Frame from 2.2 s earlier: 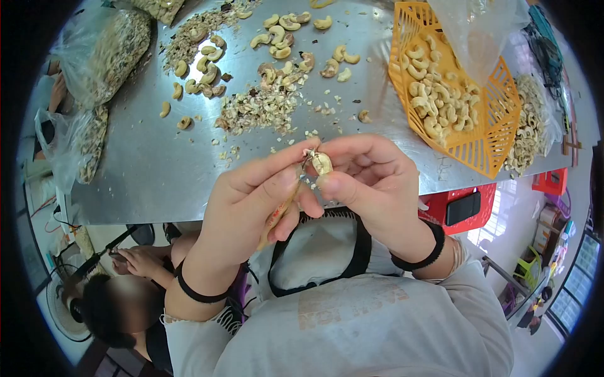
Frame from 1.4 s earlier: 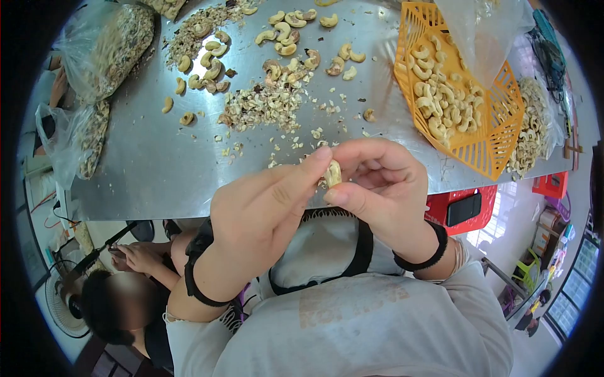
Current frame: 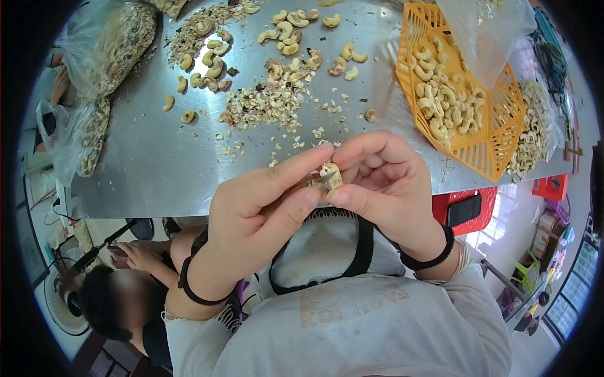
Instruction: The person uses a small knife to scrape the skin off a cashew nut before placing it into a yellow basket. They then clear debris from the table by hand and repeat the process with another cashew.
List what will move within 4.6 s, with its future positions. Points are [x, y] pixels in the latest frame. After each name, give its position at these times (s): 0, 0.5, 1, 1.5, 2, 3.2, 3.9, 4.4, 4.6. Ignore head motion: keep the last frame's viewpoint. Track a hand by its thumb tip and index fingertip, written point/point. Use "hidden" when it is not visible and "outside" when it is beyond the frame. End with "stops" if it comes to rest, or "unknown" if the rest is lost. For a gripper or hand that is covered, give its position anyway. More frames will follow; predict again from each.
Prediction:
small wooden-handled knife: [310, 183] [314, 183] [312, 183] [296, 173] [275, 169] [304, 192] [307, 197] [301, 191] [298, 188]
cashew nut with patchy skin: [330, 176] [330, 177] [332, 175] [326, 176] [314, 182] [326, 178] [332, 180] [327, 184] [331, 179]
left hand: [312, 195]/[321, 152] [305, 191]/[320, 154] [306, 193]/[321, 150] [299, 180]/[310, 155] [295, 183]/[297, 163] [297, 204]/[314, 166] [304, 208]/[316, 156] [301, 208]/[316, 165] [292, 199]/[314, 165]
right hand: [339, 194]/[340, 156] [333, 202]/[339, 170] [336, 198]/[335, 160] [334, 196]/[334, 163] [320, 193]/[323, 169] [331, 188]/[336, 173] [335, 190]/[342, 173] [331, 194]/[337, 177] [336, 193]/[341, 172]

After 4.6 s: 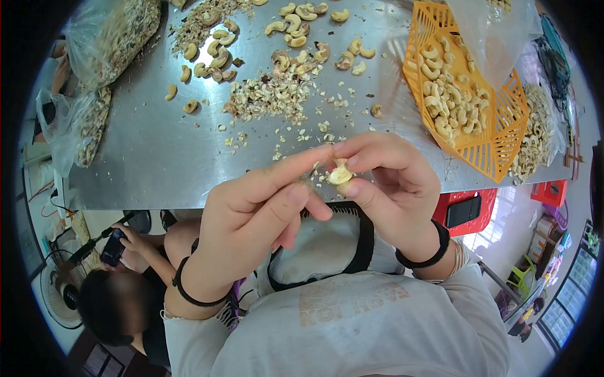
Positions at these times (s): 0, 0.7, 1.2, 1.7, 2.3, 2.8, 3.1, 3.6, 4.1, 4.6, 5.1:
small wooden-handled knife: [306, 181] [306, 180] [284, 158] [261, 136] [291, 46] [165, 47] [176, 53] [165, 101] [271, 192] [295, 186] [296, 181]
cashew nut with patchy skin: [340, 172] [343, 168] [365, 157] hidden hidden hidden hidden hidden hidden hidden hidden
pale cashew nut: [190, 51] [190, 51] [190, 51] [190, 51] [190, 51] [190, 51] [167, 42] [150, 85] [300, 178] [324, 167] [326, 171]
left hand: [299, 192]/[322, 158] [303, 186]/[311, 136] [310, 182]/[320, 138] [261, 143]/[275, 110] [311, 59]/[317, 39] [181, 48]/[173, 42] [189, 56]/[182, 49] [183, 104]/[189, 94] [294, 194]/[291, 170] [287, 195]/[292, 148] [289, 192]/[302, 154]
right hand: [344, 187]/[351, 165] [357, 167]/[339, 149] [381, 152]/[356, 141] [516, 142]/[524, 123] [508, 172]/[514, 159] [418, 211]/[425, 197] [392, 211]/[396, 196] [326, 207]/[325, 192] [312, 190]/[298, 168] [335, 174]/[316, 156] [334, 181]/[324, 156]

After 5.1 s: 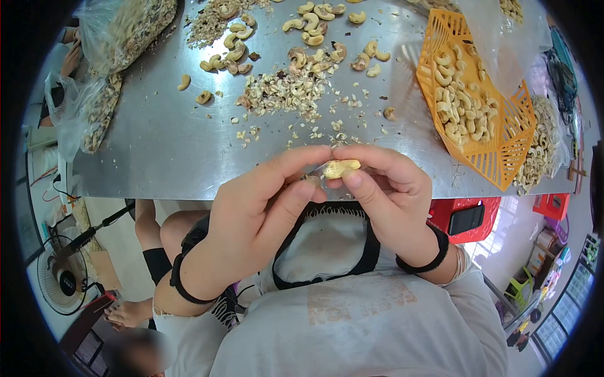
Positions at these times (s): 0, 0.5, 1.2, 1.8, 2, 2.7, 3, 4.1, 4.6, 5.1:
small wooden-handled knife: [311, 176] [309, 174] [281, 169] [294, 178] [307, 186] [297, 173] [292, 171] [282, 173] [249, 154] [297, 133]
pale cashew nut: [341, 168] [343, 169] [328, 168] [338, 168] [338, 168] [338, 178] [336, 181] [425, 147] hidden hidden
left hand: [303, 186]/[318, 149] [301, 188]/[322, 153] [314, 183]/[310, 160] [305, 182]/[322, 145] [318, 193]/[334, 142] [308, 178]/[335, 155] [317, 184]/[325, 180] [318, 195]/[320, 163] [280, 166]/[284, 138] [320, 136]/[337, 96]
right hand: [348, 178]/[339, 153] [346, 179]/[340, 154] [340, 192]/[340, 167] [346, 179]/[346, 163] [348, 178]/[349, 162] [347, 186]/[344, 170] [342, 189]/[343, 171] [431, 162]/[433, 140] [481, 154]/[498, 134] [305, 228]/[295, 209]

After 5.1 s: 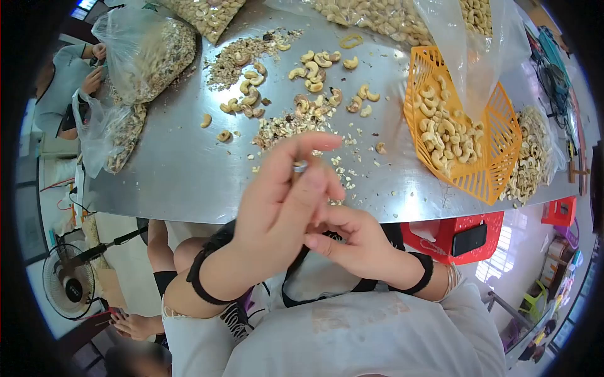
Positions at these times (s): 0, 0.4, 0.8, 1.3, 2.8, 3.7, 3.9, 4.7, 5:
small wooden-handled knife: [299, 169] [295, 89] [306, 129] [319, 179] [329, 222] [321, 196] [310, 179] [328, 206] [326, 204]
curved cashew nut: [315, 87] [315, 87] [311, 82] [334, 184] [347, 219] [341, 201] [345, 191] [350, 191] [347, 198]
left hand: [314, 171]/[327, 141] [311, 106]/[307, 85] [313, 93]/[307, 82] [324, 194]/[325, 173] [319, 230]/[341, 186] [309, 202]/[324, 174] [302, 193]/[312, 163] [326, 219]/[335, 172] [317, 209]/[335, 177]
right hand: [308, 242]/[301, 228] [328, 223]/[323, 211] [335, 222]/[332, 214] [348, 194]/[342, 170] [337, 243]/[346, 204] [342, 220]/[339, 183] [351, 207]/[344, 174] [366, 194]/[343, 171] [361, 202]/[344, 178]

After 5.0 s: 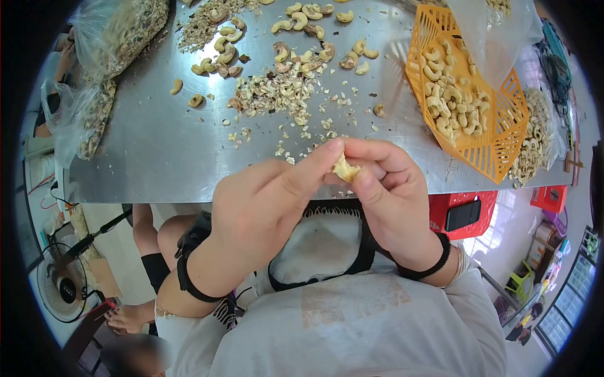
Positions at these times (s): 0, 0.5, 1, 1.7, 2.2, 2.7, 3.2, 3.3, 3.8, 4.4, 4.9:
small wooden-handled knife: [318, 177] [315, 174] [315, 170] [326, 186] [305, 168] [286, 156] [268, 162] [278, 164] [280, 165] [264, 153] [519, 68]
curved cashew nut: [344, 170] [342, 165] [343, 166] [345, 185] [340, 173] [325, 170] [308, 173] [319, 172] [318, 174] [304, 158] hidden
left hand: [306, 184]/[330, 142] [308, 185]/[326, 135] [309, 184]/[324, 140] [309, 198]/[340, 147] [300, 175]/[313, 141] [306, 171]/[309, 162] [288, 168]/[292, 158] [296, 170]/[299, 157] [295, 174]/[300, 159] [291, 171]/[289, 153] [537, 112]/[525, 78]
right hand: [364, 176]/[341, 144] [360, 172]/[338, 140] [352, 184]/[342, 144] [334, 215]/[347, 165] [336, 201]/[336, 158] [350, 195]/[360, 162] outside outside outside [393, 282]/[368, 265] [371, 254]/[359, 234]

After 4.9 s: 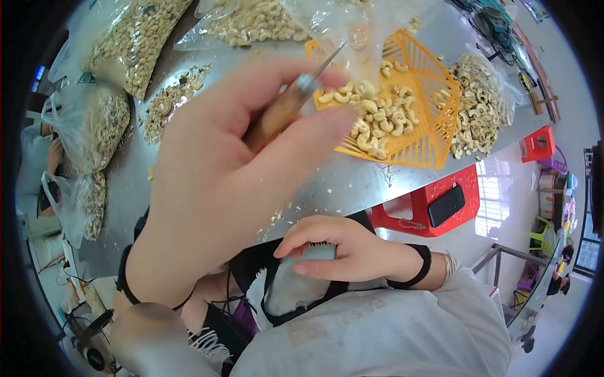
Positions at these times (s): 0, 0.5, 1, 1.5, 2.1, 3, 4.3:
small wooden-handled knife: [298, 92] [188, 191] [143, 210] [148, 210] [151, 210] [154, 213] [148, 213]
left hand: [324, 117]/[328, 87] [196, 194]/[192, 180] [155, 213]/[150, 208] [153, 217]/[148, 210] [155, 217]/[150, 210] [157, 214]/[152, 207] [151, 221]/[150, 216]
right hand: [302, 270]/[286, 256] [304, 231]/[293, 218] [300, 223]/[294, 216] [301, 220]/[300, 218] [300, 221]/[298, 219] [302, 223]/[297, 218] [298, 209]/[296, 207]

